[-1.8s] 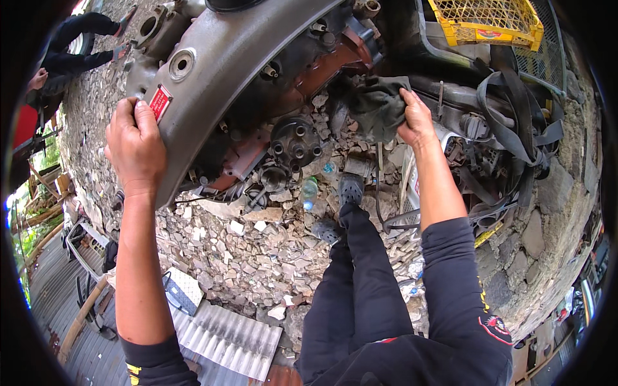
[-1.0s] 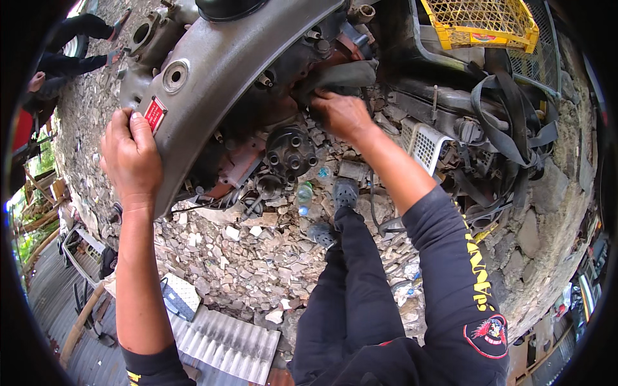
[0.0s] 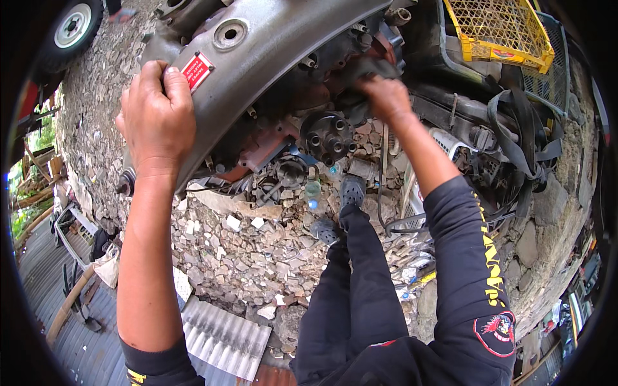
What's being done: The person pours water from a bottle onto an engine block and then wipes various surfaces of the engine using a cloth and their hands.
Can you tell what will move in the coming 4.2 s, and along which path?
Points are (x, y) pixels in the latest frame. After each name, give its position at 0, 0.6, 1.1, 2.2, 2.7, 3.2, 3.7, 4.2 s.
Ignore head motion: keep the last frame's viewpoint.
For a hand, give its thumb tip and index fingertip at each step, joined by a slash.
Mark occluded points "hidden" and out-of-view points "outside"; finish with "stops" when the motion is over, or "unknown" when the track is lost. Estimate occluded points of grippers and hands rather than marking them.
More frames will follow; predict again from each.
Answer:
dark grey-green cloth: (359, 79) (358, 87) (367, 81) (371, 77) (377, 91) (381, 72) (373, 75) (366, 81)
right hand: (373, 97)/(355, 86) (363, 117)/(350, 101) (371, 100)/(369, 78) (382, 77)/(382, 72) (395, 99)/(393, 87) (368, 86)/(366, 73) (340, 102)/(337, 84) (344, 102)/(340, 86)

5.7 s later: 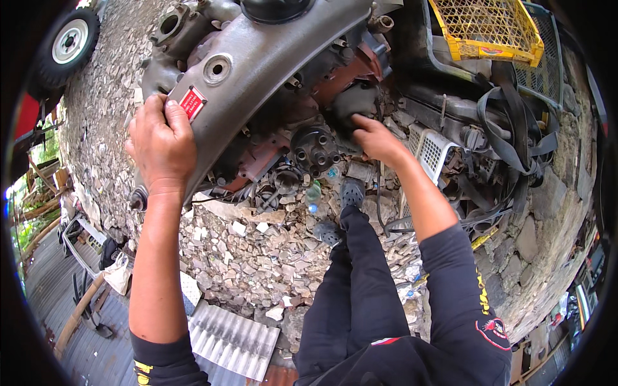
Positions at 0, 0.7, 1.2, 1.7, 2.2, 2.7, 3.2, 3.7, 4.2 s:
dark grey-green cloth: (354, 104) (352, 91) (360, 85) (359, 92) (365, 88) (362, 107) (366, 96) (364, 104) (359, 99)
left hand: (171, 102)/(165, 101) (177, 105)/(170, 105) (175, 106)/(169, 104) (174, 106)/(168, 106) (173, 106)/(168, 104) (171, 105)/(165, 106) (162, 103)/(158, 103) (166, 100)/(163, 99) (156, 86)/(146, 73)
right hand: (354, 131)/(348, 115) (346, 111)/(332, 98) (365, 79)/(365, 72) (367, 87)/(364, 76) (342, 106)/(341, 101) (364, 107)/(367, 97) (351, 102)/(353, 81) (365, 124)/(369, 102) (367, 101)/(371, 73)

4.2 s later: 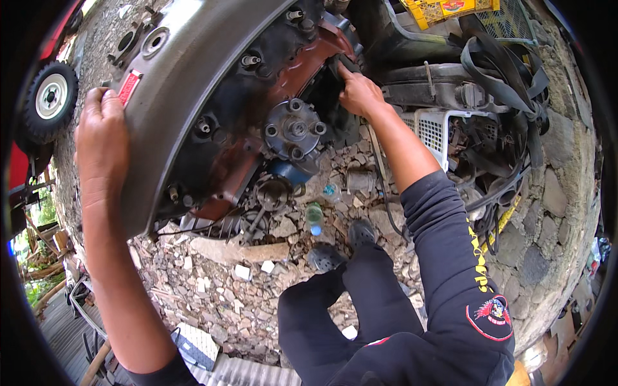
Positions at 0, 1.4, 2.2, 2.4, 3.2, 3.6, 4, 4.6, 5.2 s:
dark grey-green cloth: (337, 92) (338, 101) (339, 96) (333, 108) (340, 90) (339, 90) (336, 93) (335, 97) (348, 104)
left hand: (105, 89)/(101, 86) (94, 78)/(84, 71) (89, 79)/(89, 74) (84, 83)/(85, 75) (89, 81)/(91, 75) (87, 80)/(84, 73) (84, 79)/(82, 73) (85, 81)/(90, 77) (92, 76)/(94, 75)
right hand: (346, 91)/(342, 61) (339, 84)/(337, 53) (322, 107)/(319, 82) (327, 81)/(330, 70) (322, 88)/(320, 69) (315, 100)/(310, 82) (317, 102)/(310, 82) (304, 109)/(292, 87) (355, 87)/(353, 64)

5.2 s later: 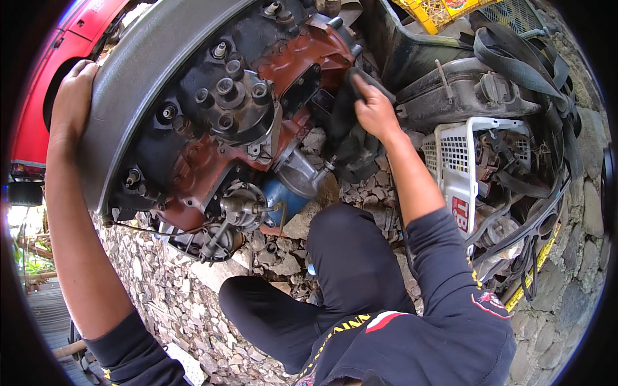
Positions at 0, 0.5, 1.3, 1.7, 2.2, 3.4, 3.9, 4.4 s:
dark grey-green cloth: (352, 121) (350, 139) (347, 137) (346, 135) (347, 118) (323, 145) (320, 148) (338, 116)
left hand: (90, 64)/(96, 67) (92, 66)/(98, 72) (90, 69)/(99, 68) (83, 73)/(90, 71) (99, 73)/(93, 67) (69, 82)/(75, 59) (68, 80)/(74, 54) (96, 67)/(101, 58)
right hand: (359, 100)/(355, 75) (339, 100)/(330, 85) (327, 112)/(326, 108) (344, 95)/(325, 72) (344, 94)/(327, 73) (307, 105)/(285, 100) (305, 112)/(282, 96) (324, 71)/(304, 49)

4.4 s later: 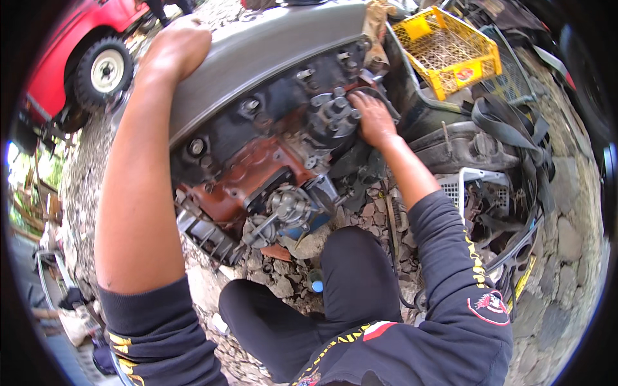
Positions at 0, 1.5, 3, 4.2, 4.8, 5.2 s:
dark grey-green cloth: (365, 154) (360, 153) (359, 164) (362, 127) (357, 129) (363, 140)
left hand: (197, 31)/(195, 27) (196, 31)/(192, 33) (201, 34)/(199, 21) (193, 35)/(190, 27) (189, 30)/(183, 32) (191, 28)/(181, 30)
right hand: (362, 116)/(352, 95) (355, 111)/(346, 97) (349, 129)/(331, 113) (350, 135)/(342, 108) (354, 138)/(354, 102) (335, 150)/(351, 112)

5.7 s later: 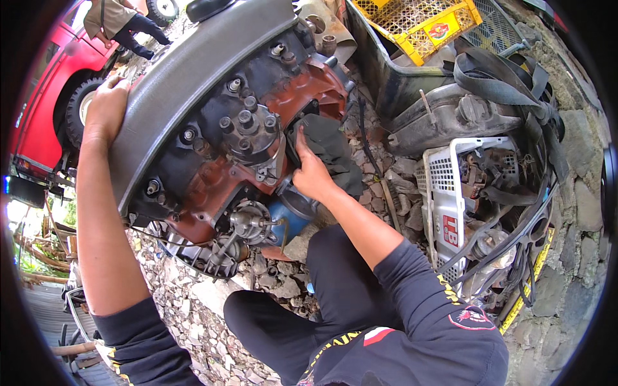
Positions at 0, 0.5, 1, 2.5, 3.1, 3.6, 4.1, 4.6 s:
dark grey-green cloth: (326, 150) (333, 150) (337, 114) (337, 107) (338, 109) (337, 109) (336, 105) (345, 119)
right hand: (301, 167)/(301, 127) (307, 161)/(303, 125) (357, 66)/(353, 42) (318, 62)/(337, 65) (322, 55)/(335, 54) (329, 57)/(335, 54) (338, 57)/(343, 56) (349, 77)/(352, 75)

